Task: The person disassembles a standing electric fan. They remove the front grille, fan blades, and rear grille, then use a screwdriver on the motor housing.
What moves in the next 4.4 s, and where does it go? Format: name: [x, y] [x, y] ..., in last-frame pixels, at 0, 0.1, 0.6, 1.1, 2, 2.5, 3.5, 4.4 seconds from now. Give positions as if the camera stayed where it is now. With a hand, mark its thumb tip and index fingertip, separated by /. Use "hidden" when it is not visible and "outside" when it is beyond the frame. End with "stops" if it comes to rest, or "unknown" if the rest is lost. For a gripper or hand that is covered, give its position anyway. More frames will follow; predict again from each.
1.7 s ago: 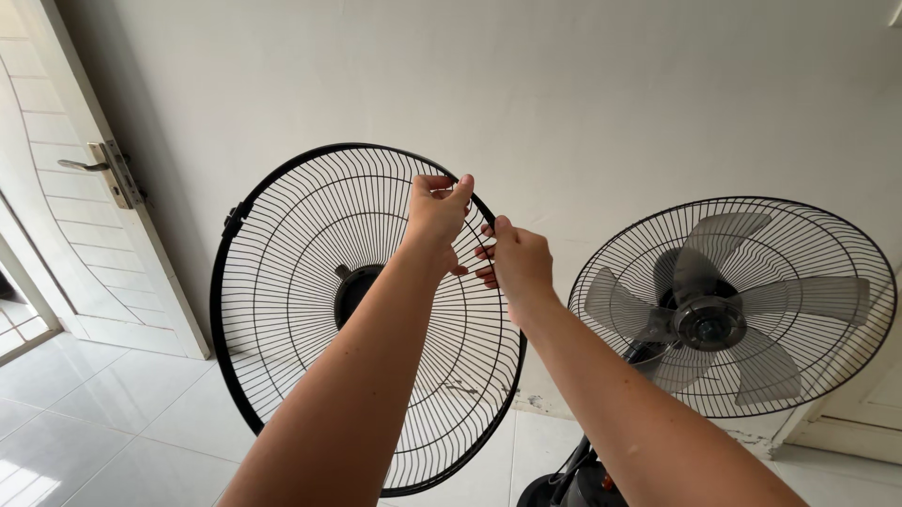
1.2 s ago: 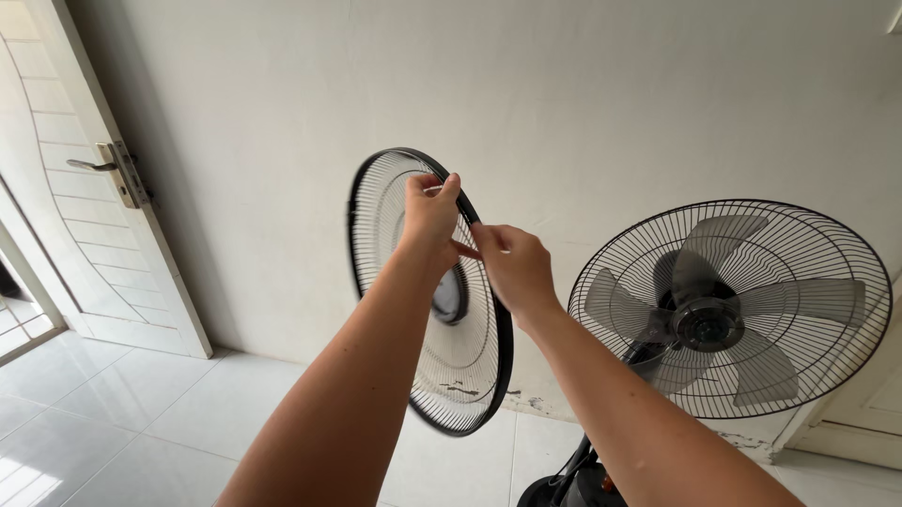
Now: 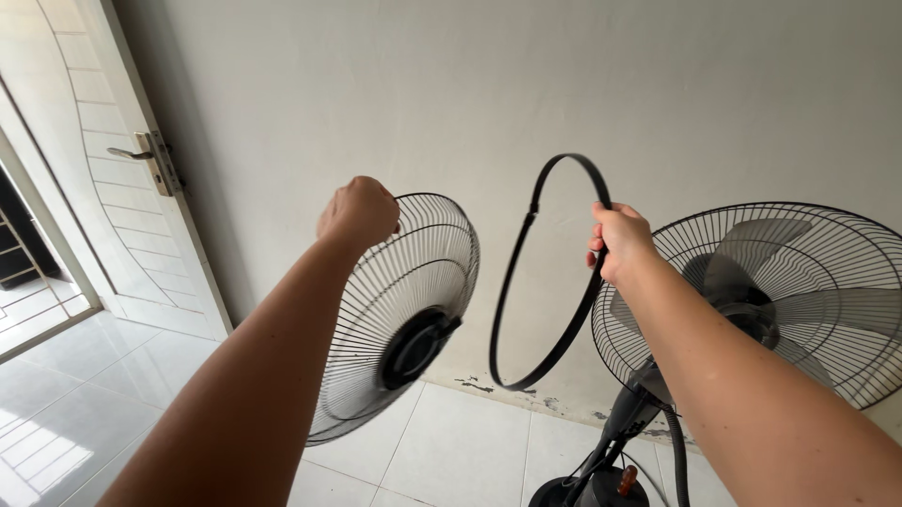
black wire front fan grille: [395, 324] [375, 323] [358, 280] [333, 254] [365, 236] [404, 279] [460, 367] [463, 452]
black plastic grille rim ring: [551, 272] [552, 265] [540, 224] [454, 156] [402, 230] [447, 267] [462, 360] [464, 445]
left hand: [376, 204]/[387, 218] [357, 205]/[366, 217] [378, 248]/[363, 223] [358, 289]/[368, 277] [388, 273]/[390, 258] [424, 311]/[424, 301] [442, 395]/[449, 390] [451, 494]/[455, 493]
right hand: [595, 206]/[596, 208] [600, 205]/[599, 207] [583, 189]/[582, 185] [503, 183]/[501, 167] [451, 299]/[449, 273] [461, 291]/[454, 278] [470, 402]/[474, 399] [483, 492]/[480, 495]

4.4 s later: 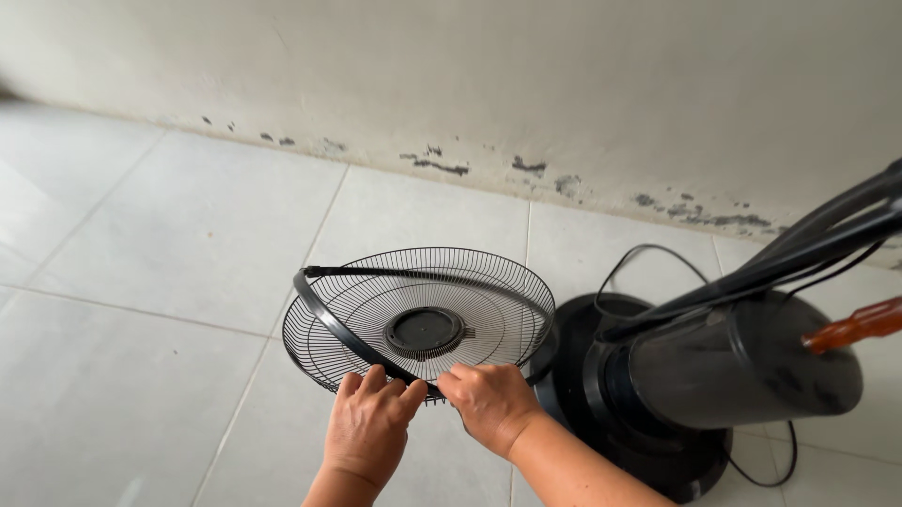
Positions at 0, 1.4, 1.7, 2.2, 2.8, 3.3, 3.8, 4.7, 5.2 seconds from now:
black wire front fan grille: [420, 324] [437, 347] hidden hidden hidden hidden hidden hidden hidden
left hand: [397, 403]/[407, 402] [383, 390]/[386, 373] [365, 354]/[358, 321] unknown
right hand: [465, 390]/[460, 397] [528, 400]/[514, 371] [592, 378]/[578, 337] outside unknown

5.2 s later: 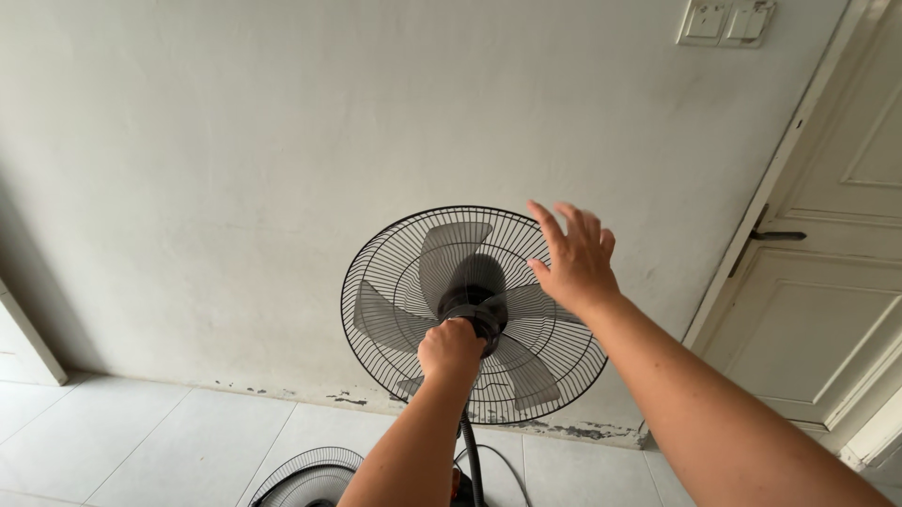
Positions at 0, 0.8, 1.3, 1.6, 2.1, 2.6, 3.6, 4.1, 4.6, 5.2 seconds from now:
left hand: [484, 342]/[459, 342] [480, 326]/[458, 339] [484, 338]/[461, 349] [482, 338]/[459, 343] [479, 337]/[458, 347] [474, 332]/[473, 356] [482, 340]/[458, 359] stops
right hand: [534, 262]/[533, 203] [539, 282]/[545, 214] [526, 291]/[546, 218] [525, 293]/[527, 262] [526, 288]/[542, 293] [527, 292]/[540, 296] [531, 297]/[545, 301] stops

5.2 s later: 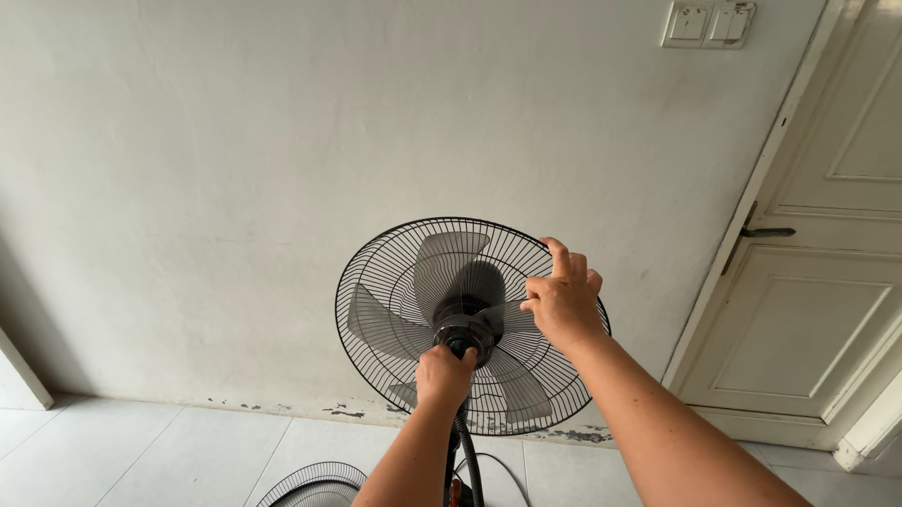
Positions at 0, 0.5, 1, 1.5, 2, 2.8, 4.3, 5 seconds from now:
left hand: [474, 353]/[453, 369] [475, 358]/[449, 366] [469, 351]/[444, 357] [480, 341]/[453, 337] [455, 347]/[452, 339] [462, 345]/[449, 348] [446, 349]/[446, 349] [460, 344]/[457, 354]

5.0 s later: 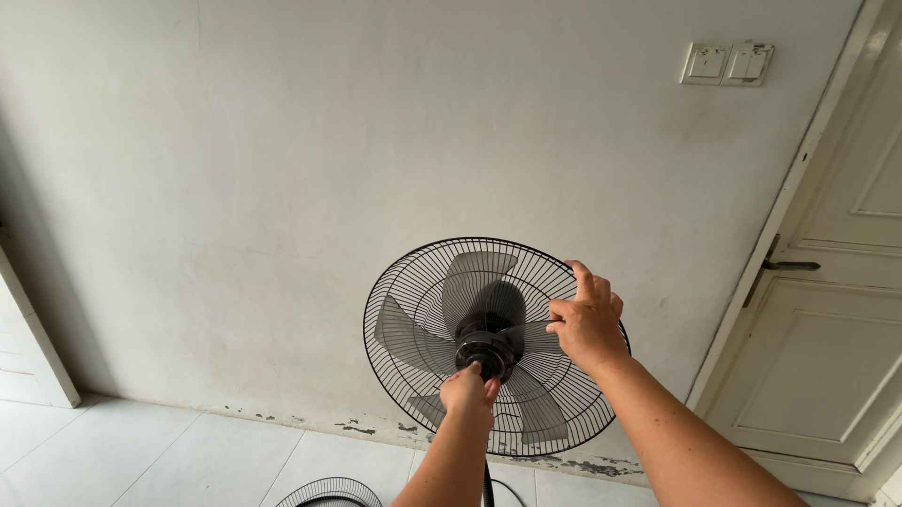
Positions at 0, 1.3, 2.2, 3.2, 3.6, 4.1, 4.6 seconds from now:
round black blade lock nut: [485, 366] [483, 366] [481, 366] [480, 368] [461, 366] hidden hidden
left hand: [476, 360]/[473, 370] [471, 359]/[470, 377] [450, 363]/[468, 367] [467, 364]/[462, 369] [476, 364]/[438, 336] [484, 381]/[463, 335] [475, 372]/[471, 338]
right hand: [547, 327]/[559, 332] [547, 328]/[558, 331] [547, 326]/[559, 333] [545, 329]/[556, 332] [519, 330]/[513, 300] [478, 383]/[509, 349] [480, 379]/[512, 361]

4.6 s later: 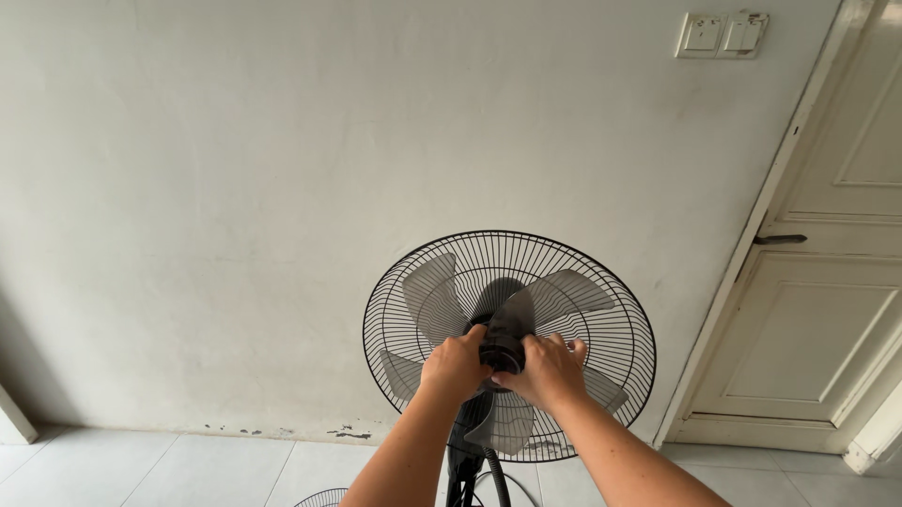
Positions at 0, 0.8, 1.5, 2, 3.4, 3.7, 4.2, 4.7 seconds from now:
translucent grey five-blade fan propeller: [502, 352] [503, 358] [497, 379] [442, 371] [303, 384] [297, 395] [282, 398] [317, 436]
round black blade lock nut: hidden hidden hidden [378, 351] [206, 418] [219, 426] [202, 420] [236, 439]
left hand: [489, 376]/[480, 340] [491, 377]/[476, 355] [490, 376]/[474, 349] [339, 326]/[389, 341] [169, 427]/[190, 414] [185, 431]/[210, 423] [179, 422]/[202, 414] [218, 441]/[238, 434]
right hand: [494, 383]/[525, 361] [499, 384]/[523, 370] [495, 394]/[520, 374] [450, 367]/[467, 397] [318, 392]/[325, 395] [313, 402]/[317, 407] [293, 409]/[299, 414] [322, 451]/[325, 456]

